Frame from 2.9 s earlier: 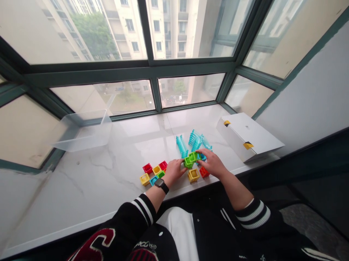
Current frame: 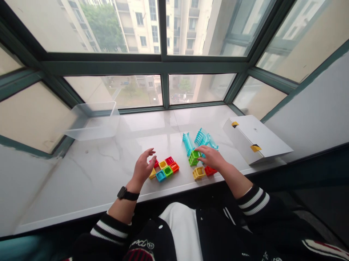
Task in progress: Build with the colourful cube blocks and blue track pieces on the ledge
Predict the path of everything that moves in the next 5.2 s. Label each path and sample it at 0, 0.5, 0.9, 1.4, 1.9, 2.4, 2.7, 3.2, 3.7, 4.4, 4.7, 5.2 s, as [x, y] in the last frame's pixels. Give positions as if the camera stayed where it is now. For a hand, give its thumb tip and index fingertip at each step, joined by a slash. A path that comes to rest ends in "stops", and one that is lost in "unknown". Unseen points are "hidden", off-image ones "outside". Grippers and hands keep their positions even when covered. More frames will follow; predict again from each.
orange cube block: [174, 167] [174, 167] [174, 167] [171, 172] [175, 172] [178, 164] [177, 166] [173, 165] [172, 164] [175, 165] [185, 171] [218, 164]
left hand: [155, 157]/[154, 150] [148, 175]/[149, 169] [161, 175]/[160, 167] [168, 169]/[169, 162] [165, 171]/[169, 163] [166, 165]/[168, 158] [174, 170]/[173, 160] [172, 166]/[171, 161] [167, 162]/[168, 162] [170, 163]/[171, 161] [183, 170]/[181, 166] [202, 174]/[202, 164]
right hand: [199, 159]/[194, 151] [181, 168]/[175, 160] [175, 178]/[171, 169] [174, 181]/[172, 174] [176, 178]/[177, 173] [179, 169]/[184, 166] [180, 173]/[183, 168] [178, 171]/[178, 161] [175, 174]/[176, 159] [178, 173]/[178, 157] [186, 175]/[183, 163] [220, 168]/[217, 160]

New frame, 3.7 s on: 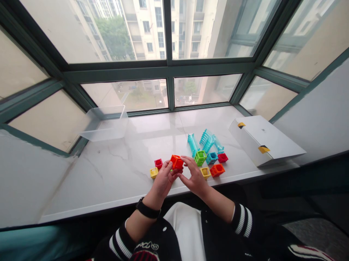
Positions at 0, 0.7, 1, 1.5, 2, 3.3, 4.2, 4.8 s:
orange cube block: [177, 162] [180, 164] [189, 169] [223, 164] [232, 166] [222, 164] stops
left hand: [172, 162]/[174, 161] [176, 162]/[176, 161] [187, 169]/[186, 165] [207, 174]/[207, 164] [218, 174]/[222, 162] [217, 172]/[215, 164] [217, 172]/[214, 165] [213, 176]/[214, 160]
right hand: [180, 173]/[181, 158] [183, 172]/[183, 157] [190, 174]/[187, 162] [225, 168]/[222, 161] [232, 170]/[230, 162] [224, 168]/[219, 158] [224, 169]/[219, 158] [223, 171]/[222, 155]

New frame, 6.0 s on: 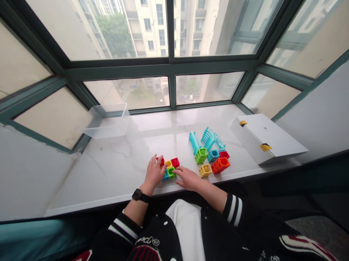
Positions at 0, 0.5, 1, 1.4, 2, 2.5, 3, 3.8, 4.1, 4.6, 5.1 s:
green cube block: [171, 172] [174, 172] [174, 174] [179, 165] [185, 157] [185, 158] [184, 160] [188, 159] [197, 156] [214, 146] [210, 147]
left hand: [165, 165]/[162, 157] [173, 162]/[167, 157] [172, 162]/[169, 161] [172, 162]/[168, 158] [170, 162]/[169, 156] [168, 163]/[171, 158] [183, 165]/[181, 154] [185, 159]/[187, 155] [194, 158]/[195, 154] [199, 157]/[195, 147] [201, 159]/[199, 145]
right hand: [177, 183]/[172, 172] [177, 183]/[172, 174] [178, 182]/[175, 177] [182, 174]/[180, 167] [188, 167]/[187, 160] [188, 167]/[188, 159] [187, 168]/[186, 161] [194, 164]/[190, 156] [201, 161]/[199, 149] [216, 152]/[215, 140] [213, 153]/[208, 143]

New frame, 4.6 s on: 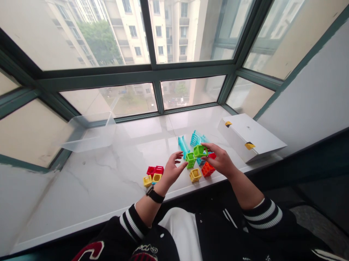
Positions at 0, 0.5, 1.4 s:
green cube block: [200, 151] [197, 152] [192, 152]
right hand: [202, 157]/[200, 145] [201, 157]/[195, 147] [196, 156]/[190, 147]

